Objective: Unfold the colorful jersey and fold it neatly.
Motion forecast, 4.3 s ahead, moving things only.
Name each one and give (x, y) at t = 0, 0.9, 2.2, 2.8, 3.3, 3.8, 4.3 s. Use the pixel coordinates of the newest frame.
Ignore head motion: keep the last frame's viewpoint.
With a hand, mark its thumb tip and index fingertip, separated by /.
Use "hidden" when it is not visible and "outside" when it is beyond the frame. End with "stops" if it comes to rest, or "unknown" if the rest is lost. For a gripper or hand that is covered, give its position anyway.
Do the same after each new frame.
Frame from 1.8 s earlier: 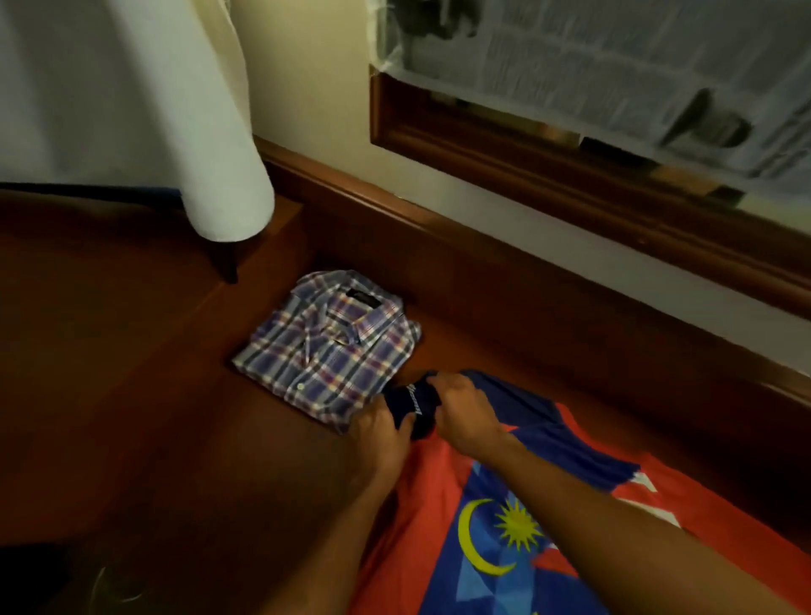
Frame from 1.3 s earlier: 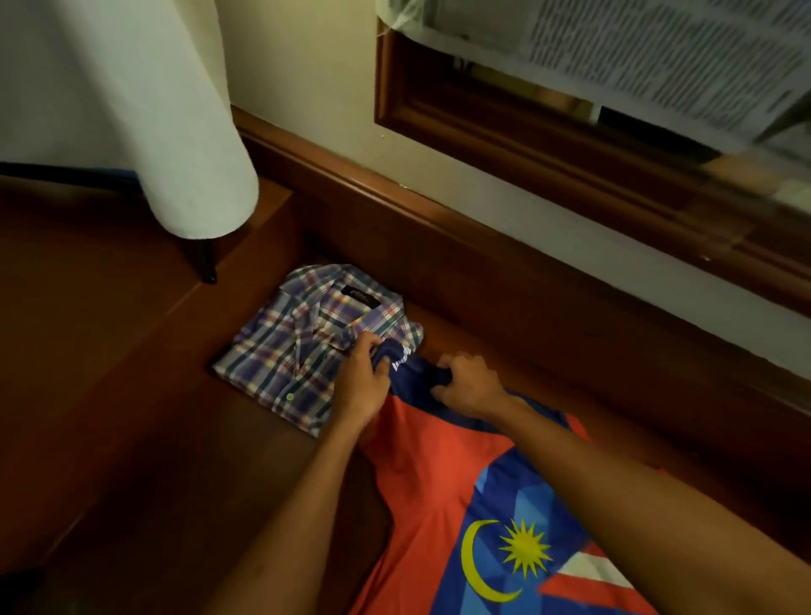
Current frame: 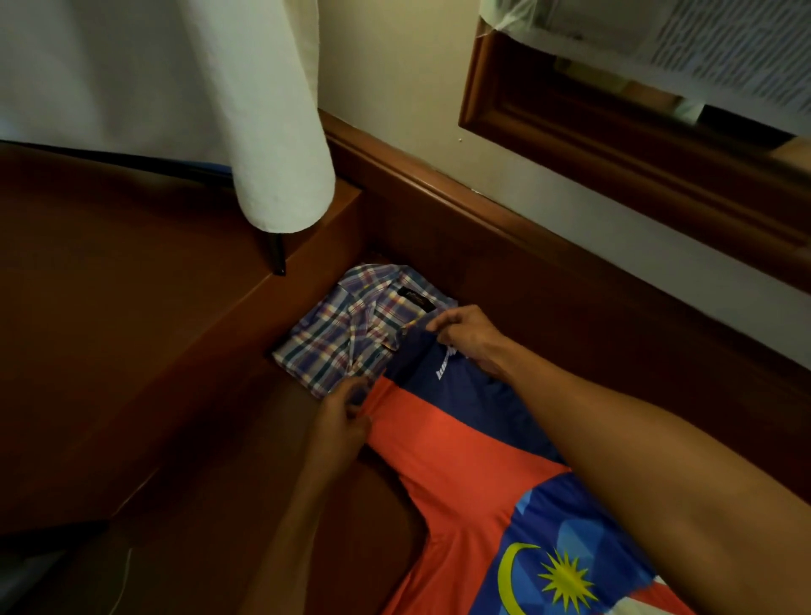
colorful red and blue jersey: (545, 558) (616, 607) outside outside outside outside outside
left hand: (366, 419)/(375, 381) (467, 420)/(461, 390) outside outside outside outside outside
right hand: (445, 341)/(431, 334) (513, 450)/(519, 422) outside outside outside outside outside

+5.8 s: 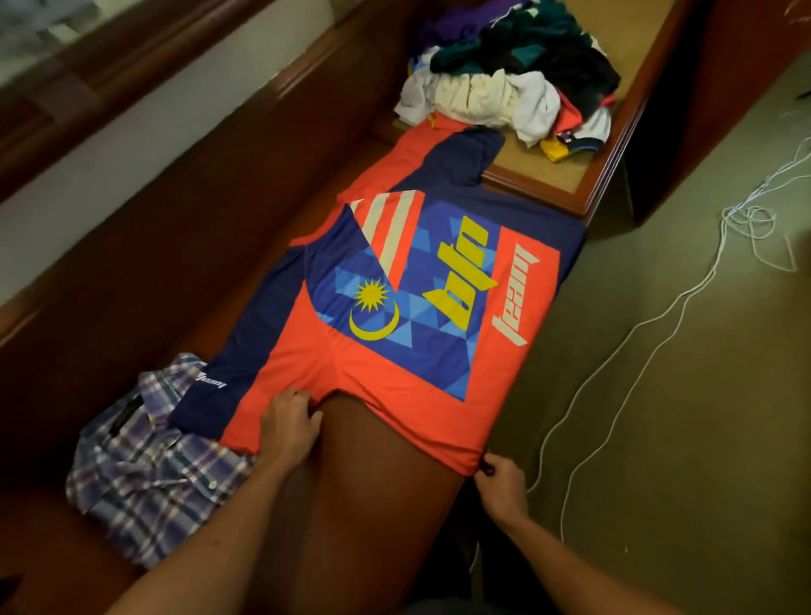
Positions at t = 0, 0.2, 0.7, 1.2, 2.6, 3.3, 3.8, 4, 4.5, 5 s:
colorful red and blue jersey: (424, 298) (423, 295) (425, 291) (463, 263) (470, 259) (442, 241) (423, 227) (424, 238) (428, 241) (429, 244)
left hand: (315, 423)/(309, 413) (300, 409)/(305, 405) (296, 350)/(295, 347) (391, 263)/(368, 242) (426, 371)/(394, 367) (328, 312)/(323, 314) (301, 260)/(301, 256) (289, 220)/(282, 217) (305, 280)/(304, 277) (358, 212)/(349, 204)
right hand: (473, 476)/(469, 473) (491, 471)/(485, 466) (529, 440)/(516, 437) (559, 372)/(556, 369) (510, 302)/(498, 299) (373, 254)/(364, 255) (358, 254)/(354, 256) (389, 219)/(392, 221) (402, 214)/(405, 214) (413, 223)/(408, 216)

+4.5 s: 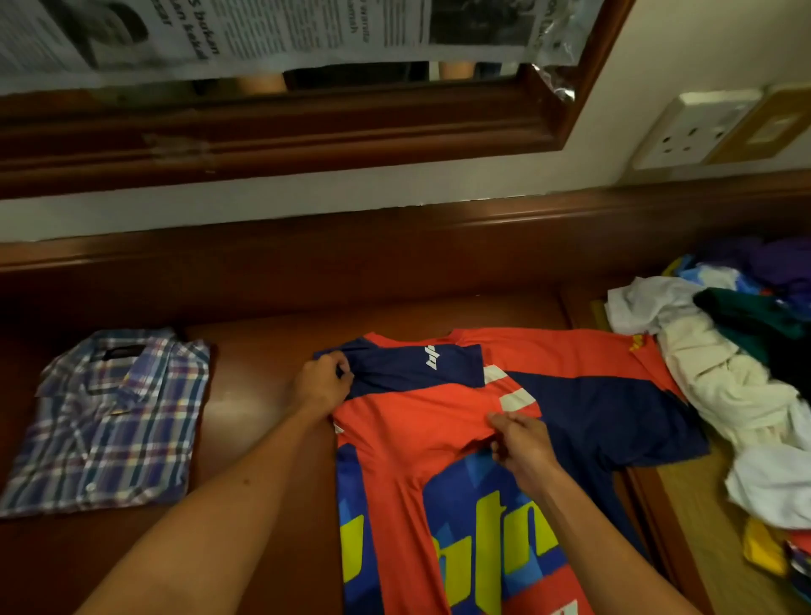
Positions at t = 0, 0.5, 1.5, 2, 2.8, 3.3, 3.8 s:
colorful red and blue jersey: (482, 476) (480, 478) (488, 462) (497, 462) (486, 484) (484, 532) (483, 574)
left hand: (346, 378)/(345, 377) (456, 363)/(460, 344) (346, 365)/(351, 348) (389, 389)/(391, 348) (323, 489)/(324, 477) outside outside
right hand: (489, 417)/(491, 422) (487, 440)/(492, 428) (370, 505)/(350, 467) (421, 482)/(410, 473) (450, 524)/(439, 499) outside outside

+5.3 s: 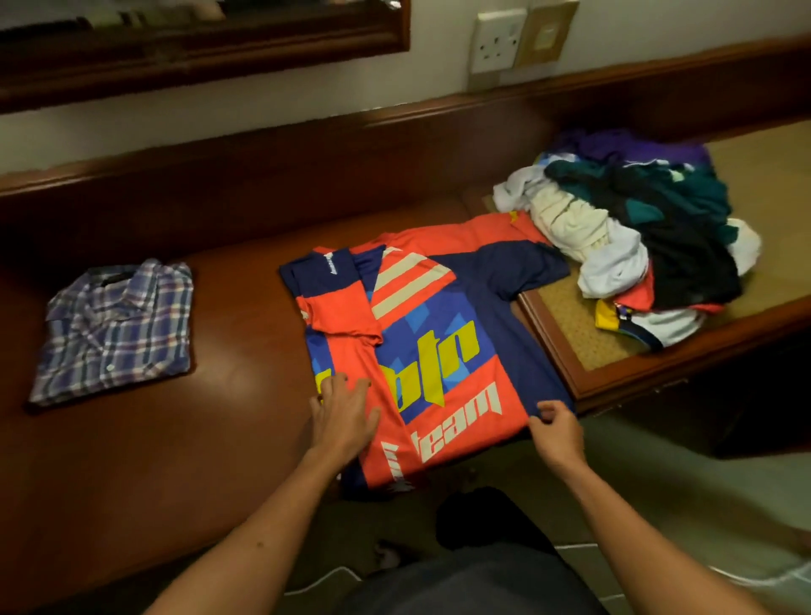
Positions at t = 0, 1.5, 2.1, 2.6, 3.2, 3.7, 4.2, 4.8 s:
colorful red and blue jersey: (418, 349) (408, 352) (383, 349) (393, 356) (398, 354) (390, 342) (385, 320) (383, 329)
left hand: (378, 408)/(365, 383) (392, 282)/(400, 280) (384, 379)/(389, 372) (432, 439)/(416, 436) (400, 407)/(402, 408) (382, 311)/(365, 299) (365, 297)/(365, 297) (337, 274)/(320, 284)
right hand: (529, 424)/(536, 414) (476, 486)/(481, 468) (481, 478)/(484, 464) (501, 448)/(514, 458) (491, 384)/(493, 387) (437, 305)/(435, 301) (380, 242)/(378, 247) (415, 262)/(415, 257)

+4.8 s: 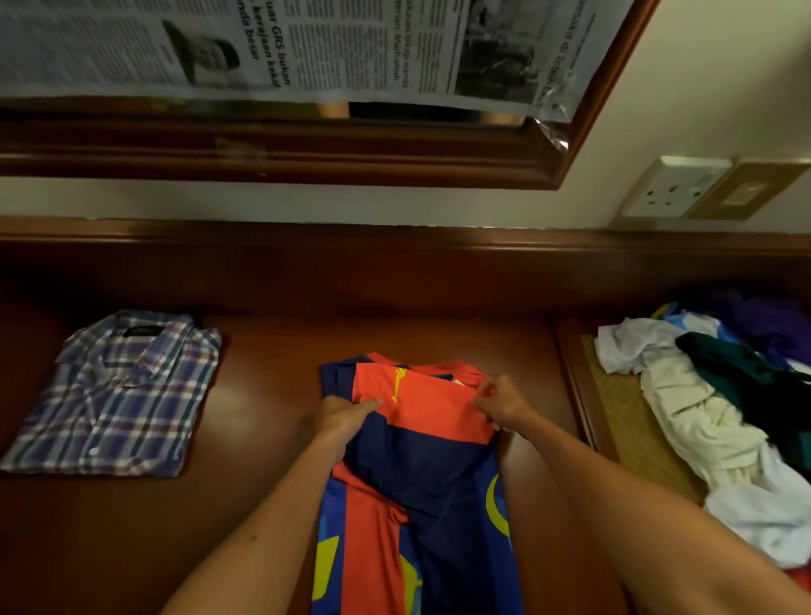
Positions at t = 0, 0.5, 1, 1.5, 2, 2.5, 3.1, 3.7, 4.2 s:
left hand: (380, 401)/(356, 412) (341, 417)/(341, 415) (336, 406)/(339, 403) (324, 404)/(321, 403) (391, 394)/(395, 387) (409, 389)/(416, 385) (435, 385)/(439, 366) (460, 375)/(461, 369) (421, 504)/(404, 456)
right hand: (477, 404)/(479, 401) (465, 409)/(466, 392) (464, 369)/(465, 353) (430, 380)/(427, 380) (439, 410)/(444, 413) (414, 446)/(428, 438) (476, 460)/(478, 486) (487, 491)/(490, 478) (457, 473)/(467, 423)

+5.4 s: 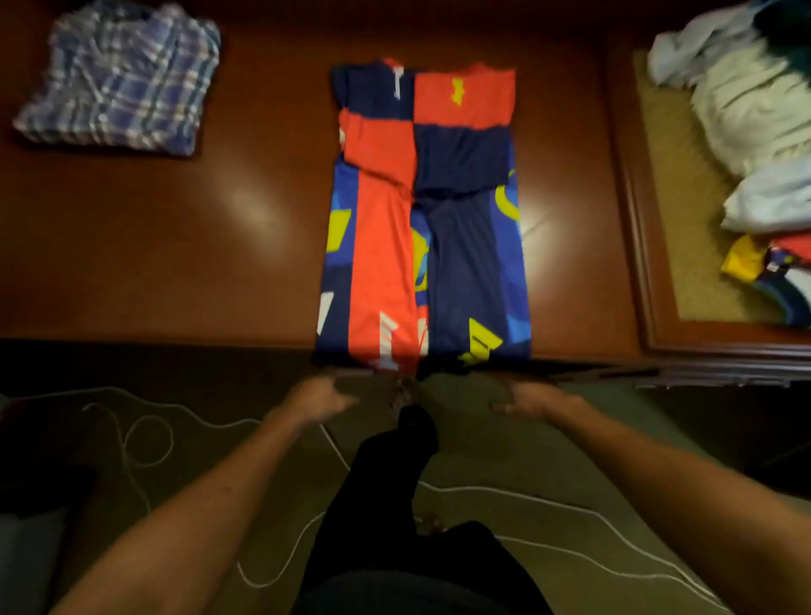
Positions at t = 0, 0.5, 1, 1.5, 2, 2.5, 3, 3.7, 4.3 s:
colorful red and blue jersey: (424, 222) (421, 306) (424, 294) (425, 210) (422, 205) (426, 202) (426, 201) (423, 201) (419, 217)
left hand: (360, 397)/(368, 369) (346, 460)/(351, 449) (341, 437)/(355, 422) (320, 255)/(344, 247) (334, 243)/(354, 193) (345, 180)/(348, 185) (326, 218)/(318, 203) (317, 317)/(315, 318) (310, 342)/(307, 346)
right hand: (485, 404)/(484, 364) (486, 465)/(482, 451) (501, 434)/(495, 419) (523, 249)/(496, 258) (476, 225)/(484, 207) (502, 187)/(500, 195) (507, 220)/(515, 242) (517, 308)/(521, 316) (516, 353)/(522, 340)

